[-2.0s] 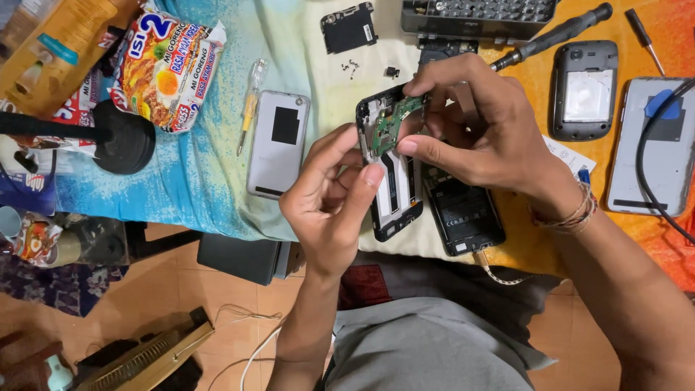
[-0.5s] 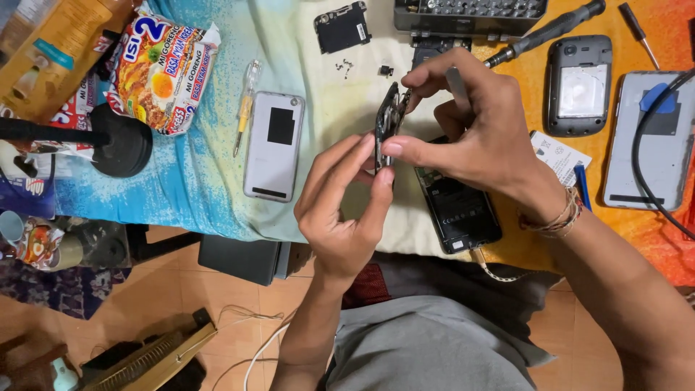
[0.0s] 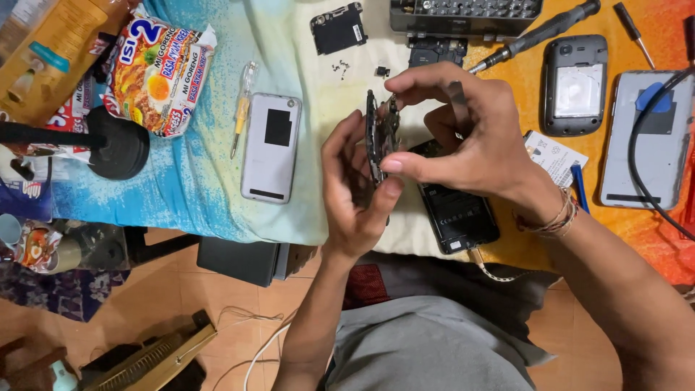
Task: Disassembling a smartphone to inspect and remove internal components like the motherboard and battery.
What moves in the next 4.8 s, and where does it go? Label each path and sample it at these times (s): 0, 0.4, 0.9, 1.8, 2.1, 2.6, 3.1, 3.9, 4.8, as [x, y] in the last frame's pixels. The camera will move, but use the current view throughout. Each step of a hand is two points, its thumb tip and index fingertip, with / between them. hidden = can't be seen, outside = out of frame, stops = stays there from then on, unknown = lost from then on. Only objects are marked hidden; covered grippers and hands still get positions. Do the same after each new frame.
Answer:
opened smartphone frame with ribbon cables: [375, 141] [368, 153] [371, 157] [374, 156] [366, 175] [365, 179] stops
green phone motherboard: [389, 128] [384, 140] [382, 145] [383, 143] [364, 147] stops
metal tweezers: [460, 109] [457, 124] [461, 126] [465, 122] [464, 119] [467, 105] [468, 106] [436, 124] [449, 120]
left hand: [393, 180]/[355, 117] [390, 189]/[347, 123] [393, 191]/[356, 124] [394, 183]/[364, 124] [368, 184]/[384, 143] [354, 177]/[397, 146] [337, 170]/[404, 149] [324, 160]/[384, 132] [326, 160]/[394, 138]
right hand: [383, 162]/[392, 88] [385, 187]/[385, 93] [383, 194]/[383, 104] [384, 184]/[389, 101] [397, 122]/[384, 102] [394, 121]/[393, 114] [396, 120]/[395, 113] [377, 167]/[388, 117] [390, 130]/[386, 111]

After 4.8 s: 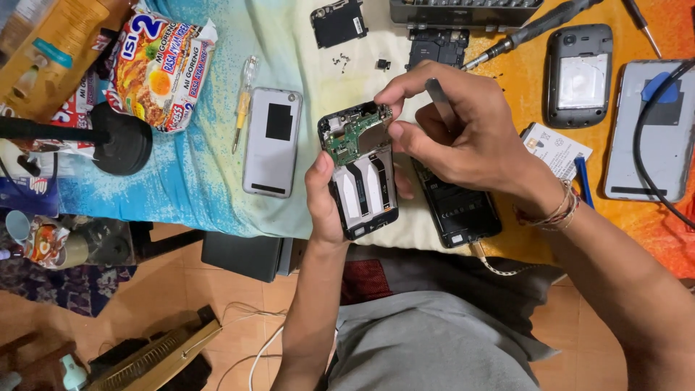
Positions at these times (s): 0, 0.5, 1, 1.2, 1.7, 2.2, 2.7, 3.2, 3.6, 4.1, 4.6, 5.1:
opened smartphone frame with ribbon cables: [359, 171] [357, 168] [358, 167] [353, 168] [362, 168] [373, 171] [373, 187] stops
green phone motherboard: [358, 136] [361, 125] [376, 109] [379, 104] [395, 82] [396, 89] [381, 128] [379, 141] [371, 175] [365, 195] [302, 131] [335, 149]
metal tweezers: [447, 112] [452, 106] [466, 85] [469, 83] [483, 72] [483, 74] [459, 100] [477, 85] [466, 100] [460, 120] [471, 87] [456, 101]
left hand: [325, 153]/[394, 131] [328, 160]/[391, 137] [318, 141]/[392, 138] [350, 152]/[378, 134] [389, 173]/[353, 142] [399, 179]/[337, 125] [410, 172]/[327, 120] [393, 181]/[380, 100] [351, 215]/[392, 134] [332, 229]/[396, 159] [262, 141]/[337, 112] [301, 160]/[355, 130]
right hand: [389, 123]/[384, 104] [387, 130]/[402, 108] [403, 112]/[407, 88] [406, 107]/[412, 87] [419, 87]/[424, 71] [420, 90]/[422, 75] [399, 124]/[404, 109] [417, 83]/[417, 98] [412, 130]/[424, 140] [416, 159]/[435, 170] [433, 93]/[438, 117] [409, 122]/[424, 134]

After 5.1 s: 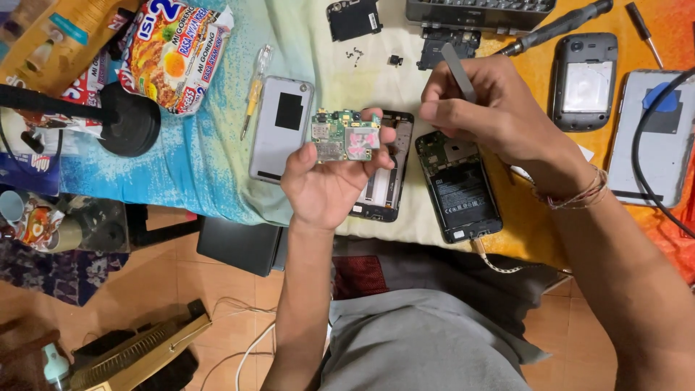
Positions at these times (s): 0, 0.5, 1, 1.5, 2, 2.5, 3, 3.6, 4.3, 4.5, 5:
green phone motherboard: [345, 136] [371, 150] [375, 150] [374, 149] [374, 148] [372, 146] [377, 146] [377, 149] [378, 150] [377, 150] [381, 156]
metal tweezers: [468, 92] [450, 103] [446, 104] [443, 104] [450, 98] [452, 91] stops
left hand: [312, 145]/[366, 118] [347, 169]/[388, 128] [351, 168]/[390, 132] [351, 167]/[387, 127] [349, 165]/[386, 129] [345, 155]/[388, 131] [352, 157]/[392, 129] [353, 163]/[394, 131] [355, 164]/[394, 131] [354, 167]/[392, 136] [365, 183]/[401, 126]
right hand: [421, 111]/[435, 124] [392, 146]/[425, 132] [392, 154]/[416, 132] [393, 153]/[417, 132] [409, 125]/[424, 125] [415, 114]/[428, 118] [412, 112]/[424, 118] [413, 114]/[420, 120] [412, 115]/[424, 121] stops

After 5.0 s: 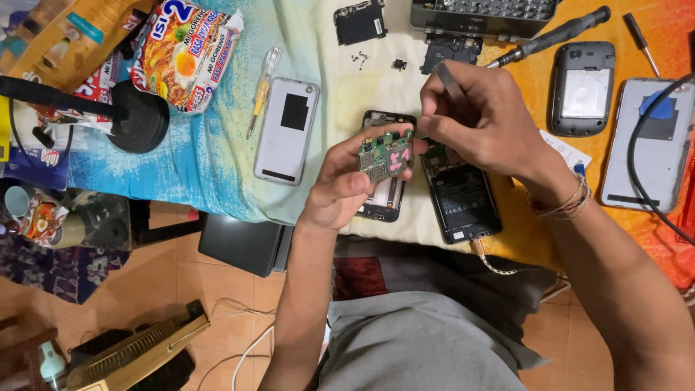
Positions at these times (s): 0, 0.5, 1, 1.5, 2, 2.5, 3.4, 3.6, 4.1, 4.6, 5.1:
green phone motherboard: [386, 155] [370, 138] [358, 77] [372, 89] [365, 103] [363, 120] [288, 158] [294, 157] [314, 158] [328, 158] [314, 146]
metal tweezers: [455, 92] [429, 89] [427, 95] [422, 100] [410, 114] [407, 125] [402, 134] [399, 129] [407, 130] [411, 129] [412, 128]
left hand: [370, 181]/[406, 128] [353, 164]/[390, 110] [378, 102]/[345, 48] [391, 115]/[357, 64] [383, 133]/[347, 74] [380, 144]/[345, 91] [320, 175]/[267, 146] [322, 173]/[273, 146] [336, 176]/[291, 146] [348, 175]/[312, 146] [337, 164]/[297, 128]
right hand: [418, 115]/[432, 120] [439, 98]/[444, 88] [427, 97]/[424, 90] [416, 110]/[413, 94] [398, 124]/[399, 111] [398, 129]/[394, 123] [390, 139]/[384, 133] [393, 137]/[387, 132] [394, 136]/[390, 127] stops

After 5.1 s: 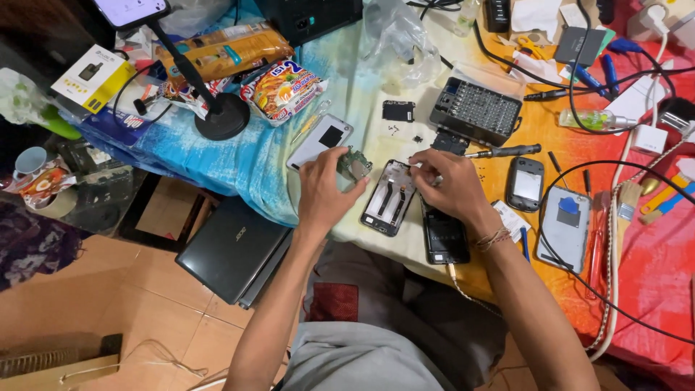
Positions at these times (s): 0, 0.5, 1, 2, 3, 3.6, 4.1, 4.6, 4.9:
left hand: [365, 182]/[347, 150] [370, 187]/[354, 158] [368, 188]/[354, 157] [364, 186]/[358, 157] [357, 172]/[358, 170] [361, 179]/[354, 183] [356, 175]/[347, 188] [351, 180]/[354, 166] [363, 183]/[358, 156]

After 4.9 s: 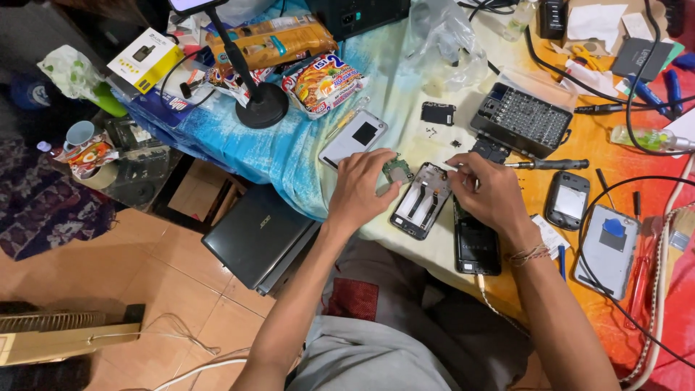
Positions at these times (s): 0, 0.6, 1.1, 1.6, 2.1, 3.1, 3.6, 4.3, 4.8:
green phone motherboard: [396, 172] [397, 171] [396, 168] [405, 156] [399, 158] [399, 166] stops
left hand: [397, 184]/[395, 157] [406, 185]/[398, 152] [405, 181]/[394, 152] [396, 159]/[399, 139] [383, 159]/[395, 145] [407, 180]/[401, 159] [407, 178]/[401, 161] [398, 169]/[403, 158] [400, 171]/[405, 166]

